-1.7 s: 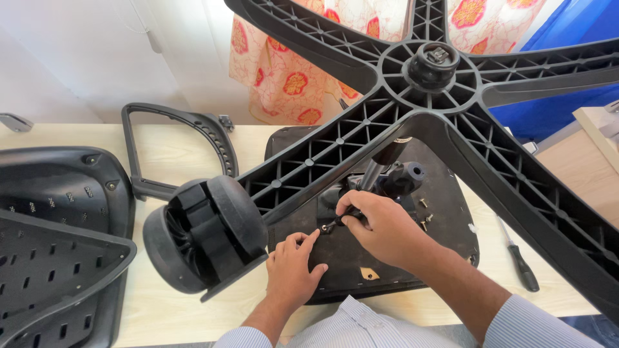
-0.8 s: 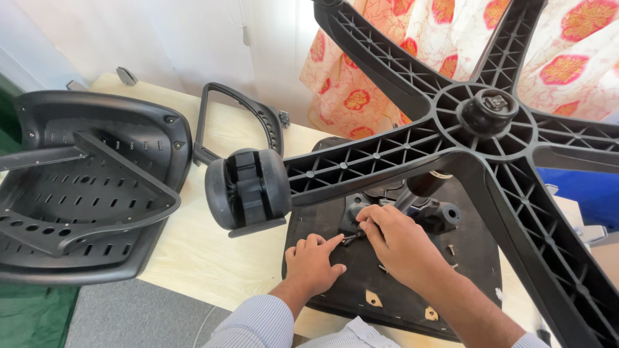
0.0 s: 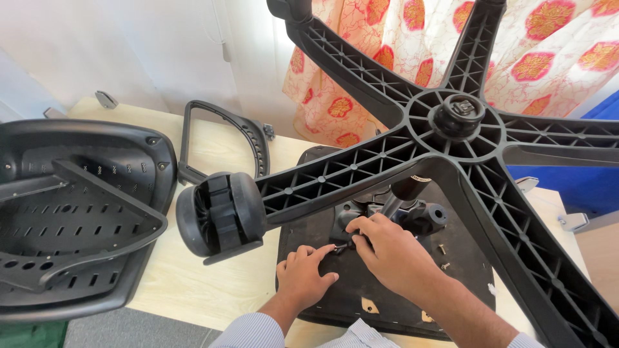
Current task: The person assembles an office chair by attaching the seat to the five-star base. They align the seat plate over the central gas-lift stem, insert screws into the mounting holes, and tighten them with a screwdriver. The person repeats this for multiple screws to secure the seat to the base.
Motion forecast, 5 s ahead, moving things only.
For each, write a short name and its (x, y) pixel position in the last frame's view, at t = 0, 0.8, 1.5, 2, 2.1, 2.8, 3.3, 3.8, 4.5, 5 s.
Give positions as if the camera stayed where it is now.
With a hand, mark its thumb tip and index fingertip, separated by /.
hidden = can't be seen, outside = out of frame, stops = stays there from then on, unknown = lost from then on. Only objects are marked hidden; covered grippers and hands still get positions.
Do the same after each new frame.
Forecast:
right hand: (358, 239)/(354, 232) (355, 240)/(350, 228) (354, 252)/(342, 244) (356, 239)/(350, 229) (355, 240)/(347, 227) (356, 246)/(349, 233) (358, 244)/(348, 230) (355, 235)/(352, 231) (354, 236)/(355, 230) (353, 245)/(349, 223)

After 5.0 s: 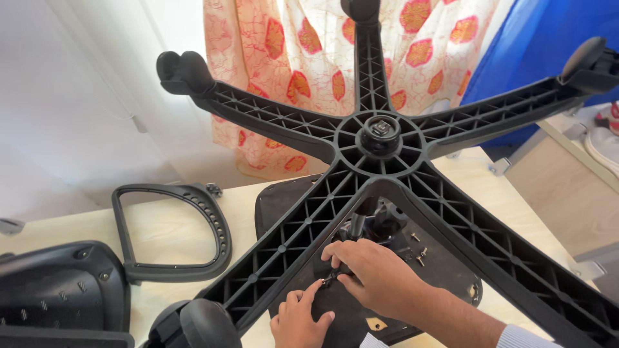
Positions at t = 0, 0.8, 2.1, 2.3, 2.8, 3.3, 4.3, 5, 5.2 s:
left hand: (332, 320)/(318, 281) (330, 316)/(317, 280) (329, 318)/(318, 281) (328, 319)/(317, 284) (329, 320)/(317, 284) (329, 322)/(318, 285) (329, 324)/(318, 286) (331, 303)/(322, 279) (331, 299)/(322, 277)
right hand: (342, 281)/(330, 260) (338, 290)/(329, 281) (339, 278)/(332, 259) (339, 274)/(335, 264) (340, 281)/(331, 262) (347, 283)/(336, 263) (343, 276)/(343, 270) (338, 282)/(336, 271) (334, 288)/(330, 271)

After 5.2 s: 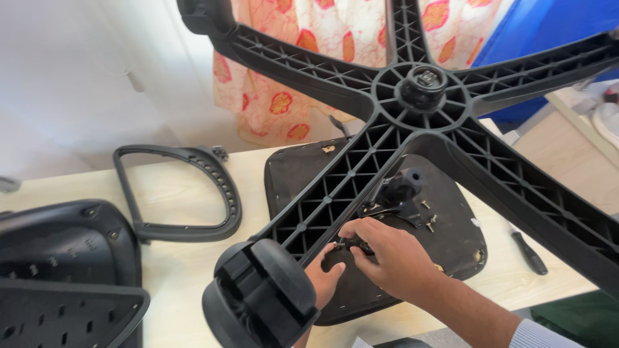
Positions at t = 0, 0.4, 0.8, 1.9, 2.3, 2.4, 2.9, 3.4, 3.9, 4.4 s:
black-handled screwdriver: (354, 244) (352, 246) (358, 246) (363, 241) (366, 238) (365, 240) (360, 242) (355, 247) stops
left hand: (342, 265)/(332, 245) (342, 273)/(327, 248) (340, 278)/(320, 247) (340, 284)/(318, 252) stops
right hand: (354, 251)/(348, 236) (350, 249)/(351, 244) (362, 254)/(353, 234) (358, 250)/(354, 240) (369, 247)/(355, 224) (368, 247)/(355, 223) (365, 249)/(351, 223) (357, 253)/(354, 241) (352, 255)/(352, 240) (355, 260)/(346, 245)

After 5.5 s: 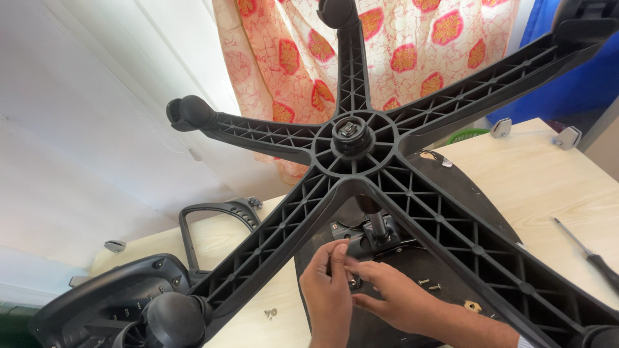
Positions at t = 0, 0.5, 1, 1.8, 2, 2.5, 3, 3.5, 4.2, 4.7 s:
black-handled screwdriver: (346, 268) (347, 261) (348, 255) (358, 254) (360, 268) (344, 260) (359, 250) (338, 261) (344, 247) (331, 278)
left hand: (341, 245)/(350, 243) (365, 246)/(367, 224) (366, 234)/(359, 248) (373, 244)/(362, 242) (381, 253)/(357, 264) (365, 237)/(361, 261) (374, 244)/(367, 243) (355, 240)/(356, 247) (348, 243)/(350, 234) (341, 258)/(345, 269)
right hand: (352, 302)/(341, 264) (381, 314)/(371, 272) (412, 307)/(395, 284) (412, 305)/(399, 290) stops

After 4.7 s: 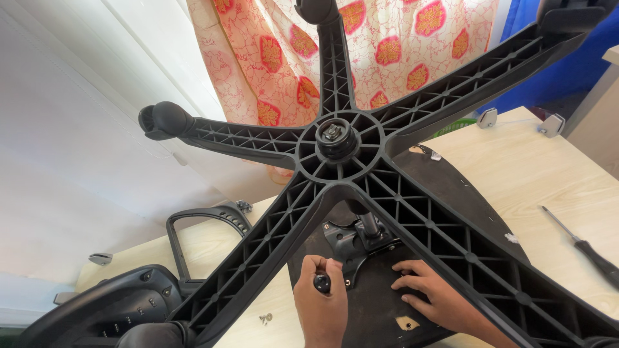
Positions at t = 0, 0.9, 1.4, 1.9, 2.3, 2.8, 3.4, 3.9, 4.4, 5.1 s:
black-handled screwdriver: (322, 282) (346, 254) (328, 267) (336, 258) (354, 254) (315, 263) (330, 270) (335, 293) (332, 270) (327, 281)
left hand: (331, 261)/(335, 271) (364, 249)/(352, 236) (347, 244)/(341, 237) (349, 245)/(344, 241) (375, 246)/(361, 243) (332, 238)/(336, 252) (342, 266)/(333, 261) (355, 271)/(353, 287) (347, 266)/(339, 257) (348, 254)/(344, 272)

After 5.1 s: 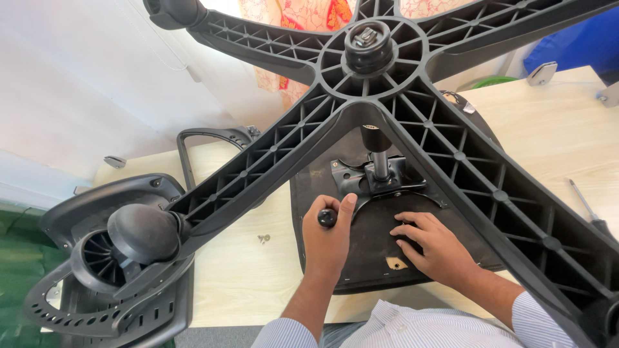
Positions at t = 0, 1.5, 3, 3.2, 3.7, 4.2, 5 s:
black-handled screwdriver: (327, 218) (360, 239) (370, 231) (364, 232) (362, 224) (358, 216) (356, 213)
left hand: (352, 196)/(345, 213) (374, 243)/(364, 220) (366, 237)/(347, 217) stops
right hand: (401, 245)/(397, 234) (392, 248)/(386, 220) (374, 251)/(367, 232) (368, 246)/(351, 224) (355, 239)/(343, 210) (361, 227)/(346, 201) (358, 225)/(345, 199)

